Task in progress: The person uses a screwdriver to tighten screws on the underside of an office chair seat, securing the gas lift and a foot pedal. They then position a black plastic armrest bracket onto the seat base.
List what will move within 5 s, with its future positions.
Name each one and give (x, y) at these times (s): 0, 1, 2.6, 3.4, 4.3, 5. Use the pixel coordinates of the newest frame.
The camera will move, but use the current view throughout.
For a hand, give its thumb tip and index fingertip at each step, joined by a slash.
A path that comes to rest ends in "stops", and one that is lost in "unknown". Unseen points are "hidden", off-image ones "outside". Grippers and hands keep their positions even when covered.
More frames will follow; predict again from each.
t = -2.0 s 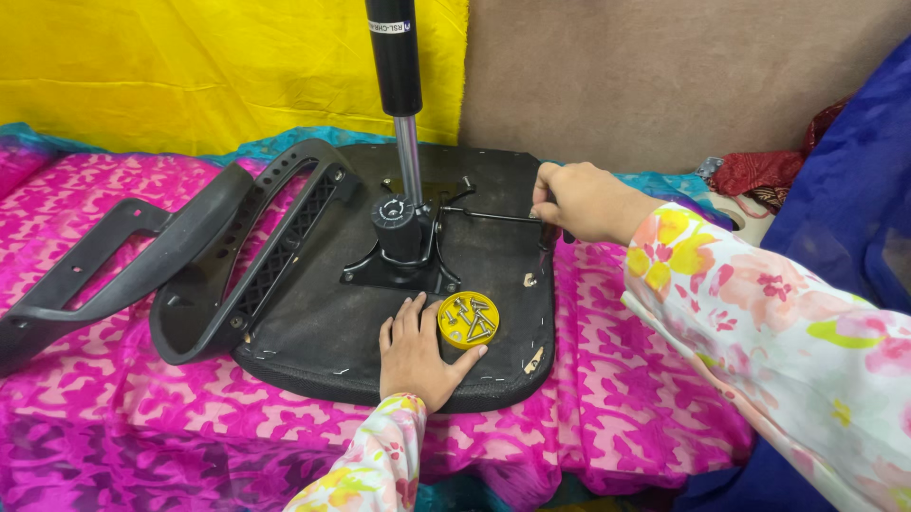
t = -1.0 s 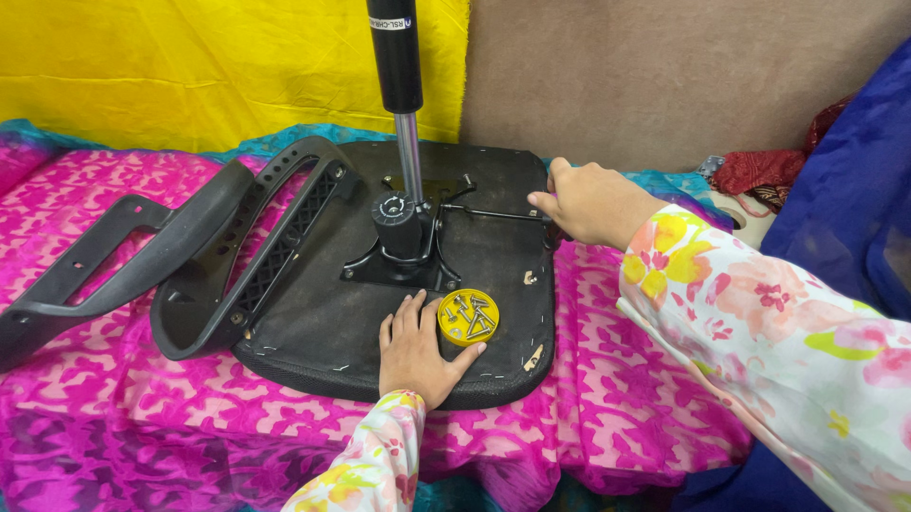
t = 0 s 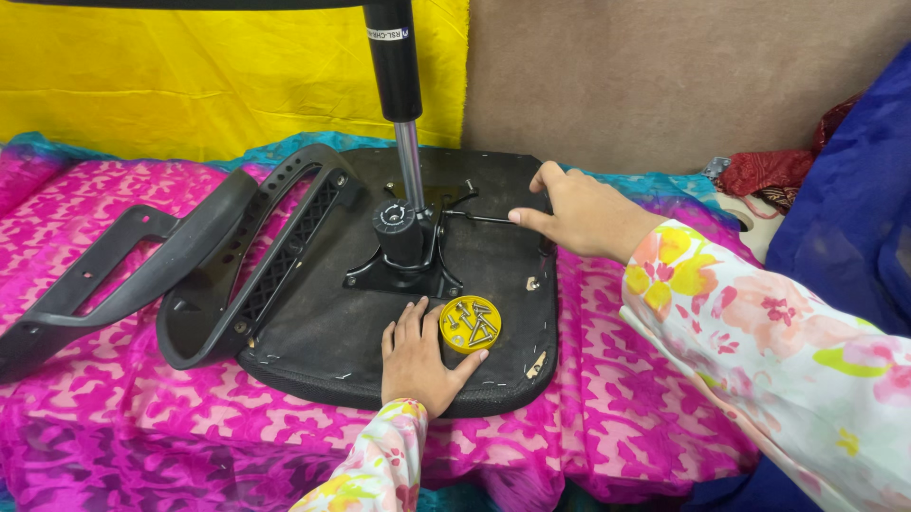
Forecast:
right hand: (521, 217)/(542, 187) (535, 224)/(538, 194) (535, 229)/(533, 202) (550, 229)/(552, 211) (539, 218)/(553, 199) (551, 241)/(534, 215)

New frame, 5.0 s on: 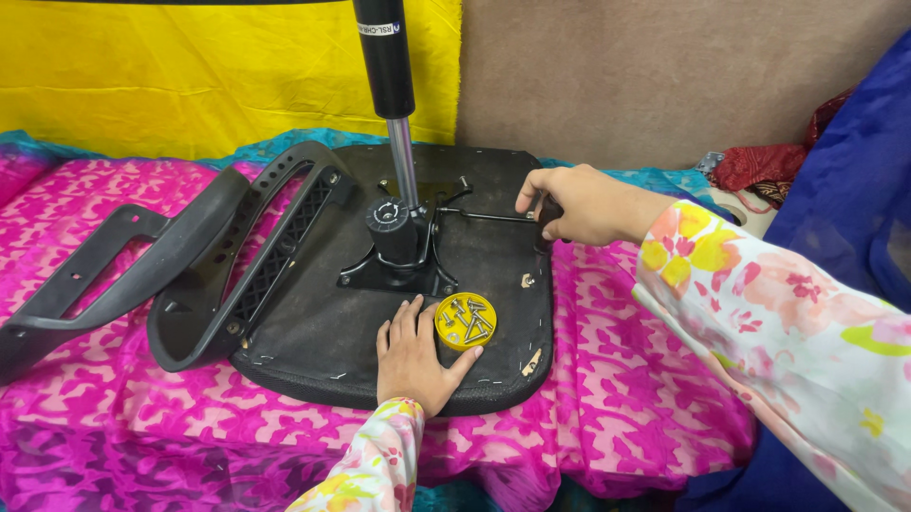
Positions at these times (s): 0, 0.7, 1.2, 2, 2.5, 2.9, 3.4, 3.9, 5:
right hand: (547, 237)/(530, 211) (533, 220)/(541, 196) (529, 224)/(542, 200) (540, 235)/(533, 204) (542, 232)/(533, 200) (539, 224)/(539, 195) (548, 225)/(548, 198) (543, 228)/(544, 202) (550, 239)/(545, 205)

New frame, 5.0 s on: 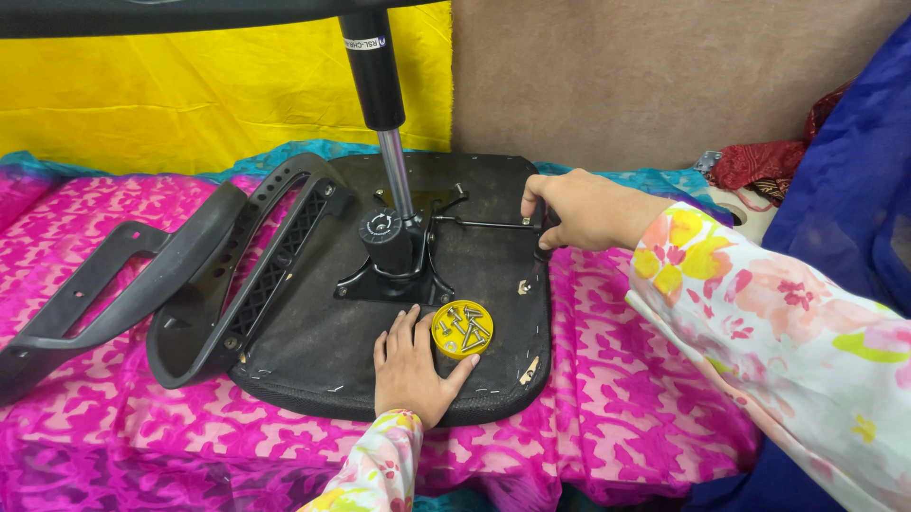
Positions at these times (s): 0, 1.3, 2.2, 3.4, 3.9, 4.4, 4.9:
right hand: (544, 246)/(537, 213) (531, 238)/(546, 215) (538, 245)/(534, 214) (512, 227)/(530, 204) (517, 233)/(526, 208) (519, 226)/(534, 207) (525, 225)/(540, 207)

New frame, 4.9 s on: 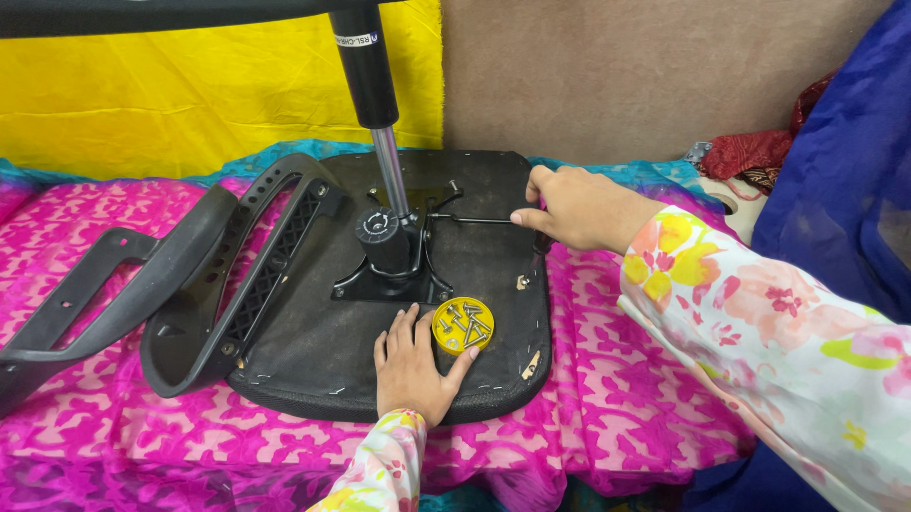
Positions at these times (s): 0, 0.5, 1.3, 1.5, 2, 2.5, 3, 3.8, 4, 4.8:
right hand: (523, 221)/(537, 202) (526, 227)/(538, 207) (534, 240)/(529, 215) (530, 224)/(541, 207) (526, 224)/(538, 205) (511, 226)/(528, 204) (520, 229)/(529, 208) (511, 217)/(524, 203) (519, 235)/(513, 213) (509, 219)/(513, 194)

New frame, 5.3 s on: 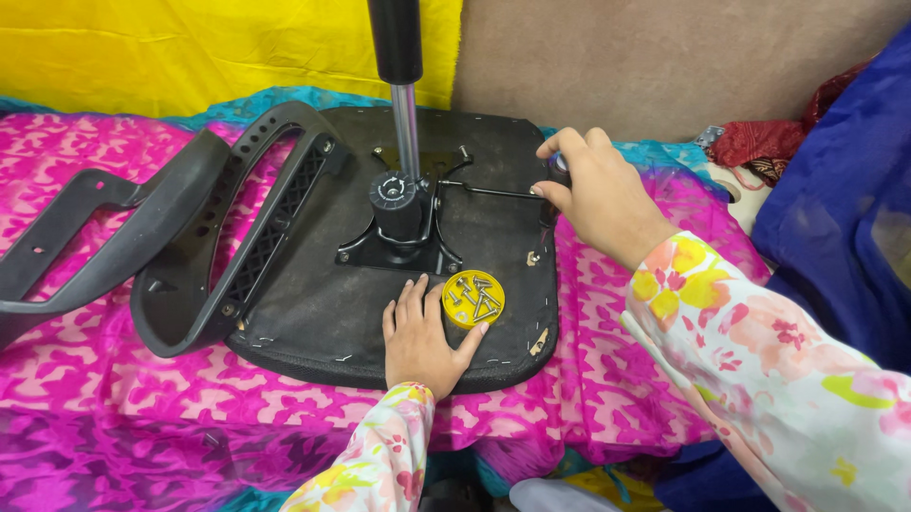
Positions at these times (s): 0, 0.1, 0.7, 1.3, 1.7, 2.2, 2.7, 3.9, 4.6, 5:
right hand: (539, 190)/(550, 151) (536, 192)/(551, 148) (534, 167)/(554, 145) (564, 144)/(584, 145) (564, 149)/(579, 139) (573, 145)/(579, 138) (569, 149)/(577, 138) (567, 148)/(572, 140) (560, 154)/(568, 146) (565, 149)/(578, 141)

